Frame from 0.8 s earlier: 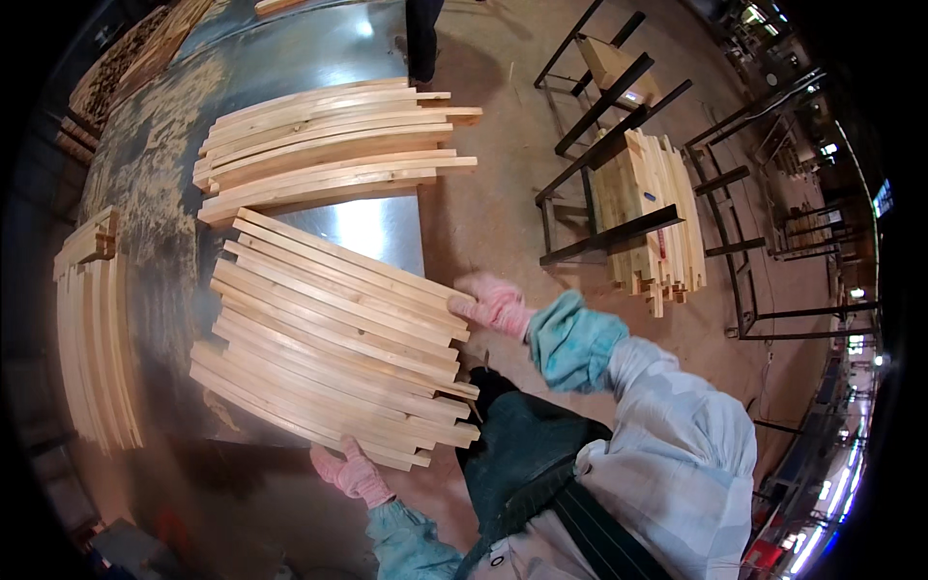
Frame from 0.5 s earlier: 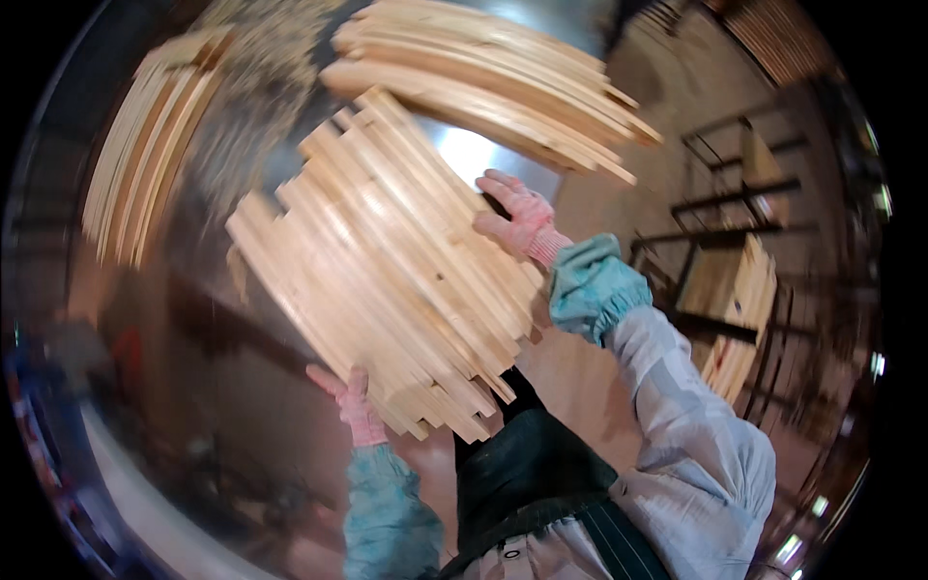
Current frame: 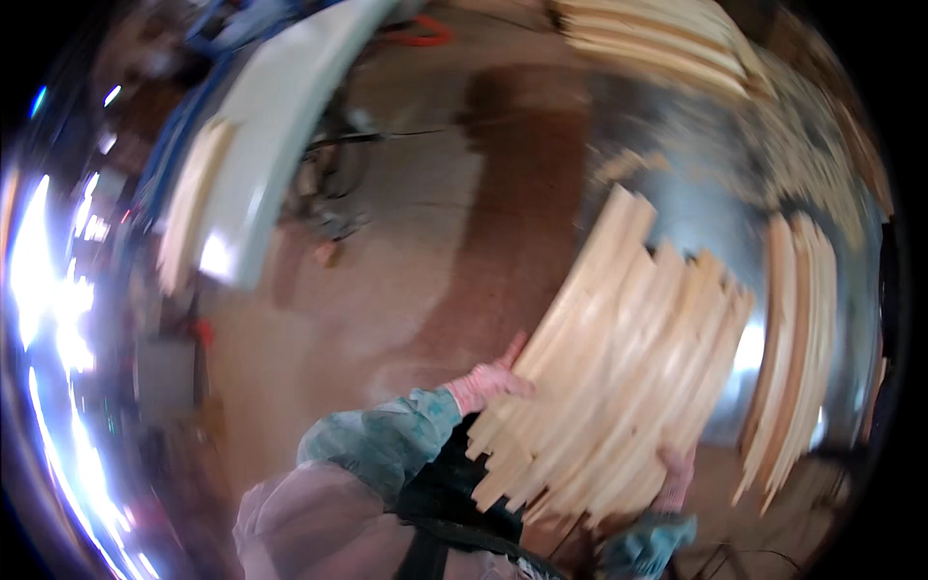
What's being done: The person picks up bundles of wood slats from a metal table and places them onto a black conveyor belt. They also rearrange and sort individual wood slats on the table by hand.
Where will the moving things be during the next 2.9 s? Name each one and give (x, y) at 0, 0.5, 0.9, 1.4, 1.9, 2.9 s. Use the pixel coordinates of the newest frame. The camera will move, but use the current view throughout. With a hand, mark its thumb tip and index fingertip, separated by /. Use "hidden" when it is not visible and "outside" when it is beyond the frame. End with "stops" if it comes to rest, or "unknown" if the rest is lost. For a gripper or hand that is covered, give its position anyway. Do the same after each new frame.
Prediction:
wide bundle of pale wood slats: (616, 370) (573, 315) (320, 205) (255, 185) (225, 170) (263, 168)
bundle of pale wood slats: (193, 203) (193, 203) (193, 203) (193, 203) (187, 183) (199, 171)
left hand: (532, 390)/(526, 335) (484, 366)/(498, 305) (269, 275)/(277, 223) (211, 211)/(209, 193) (184, 194)/(183, 206) (211, 203)/(204, 186)
right hand: (671, 444)/(687, 409) (644, 396)/(651, 336) (412, 251)/(437, 188) (312, 172)/(338, 120) (260, 163)/(293, 133) (297, 155)/(339, 118)

